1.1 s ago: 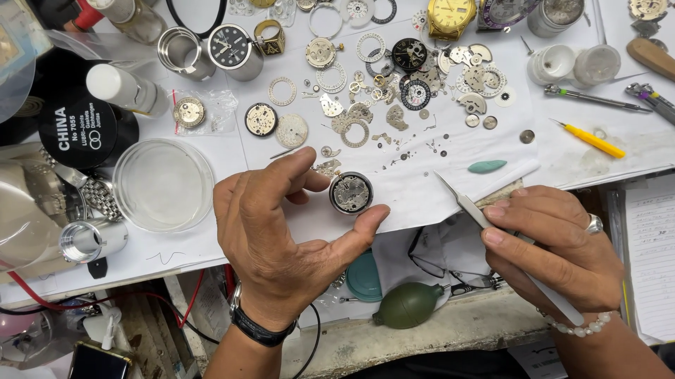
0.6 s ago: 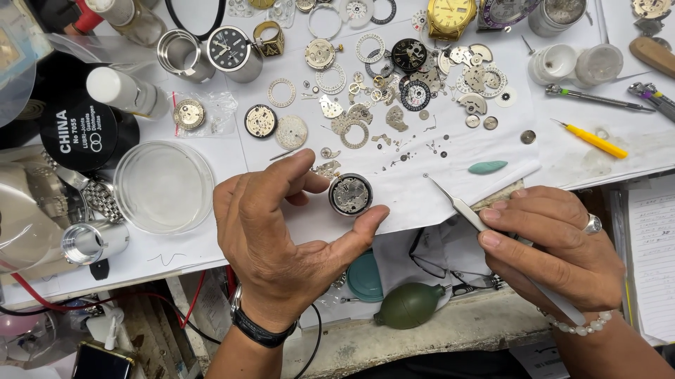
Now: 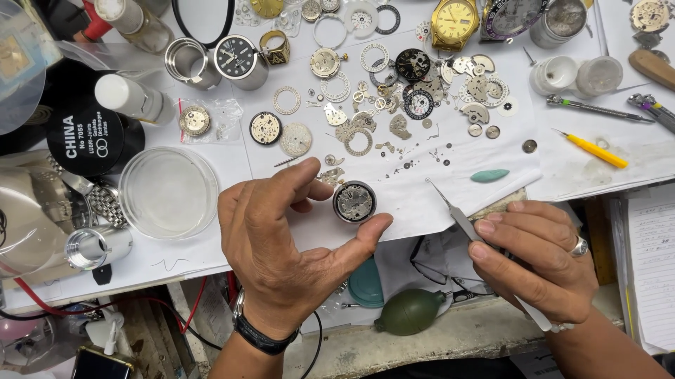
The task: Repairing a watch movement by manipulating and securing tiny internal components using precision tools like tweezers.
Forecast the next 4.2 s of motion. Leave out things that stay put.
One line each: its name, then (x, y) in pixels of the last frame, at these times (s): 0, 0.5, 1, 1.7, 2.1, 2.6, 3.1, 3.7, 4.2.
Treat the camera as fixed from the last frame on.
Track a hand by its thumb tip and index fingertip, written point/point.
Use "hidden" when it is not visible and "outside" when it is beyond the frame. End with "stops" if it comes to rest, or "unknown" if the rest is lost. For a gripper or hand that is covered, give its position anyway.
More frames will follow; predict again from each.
steel precision tweezers: (489, 254) (489, 253) (490, 254) (488, 253) (494, 257) (563, 234) (558, 230) stops
right hand: (475, 243)/(475, 249) (476, 246)/(475, 246) (478, 245)/(477, 247) (476, 247)/(475, 247) (478, 245)/(486, 247) (540, 228)/(546, 213) (535, 225)/(545, 210) (533, 226)/(544, 213) (529, 223)/(543, 213)

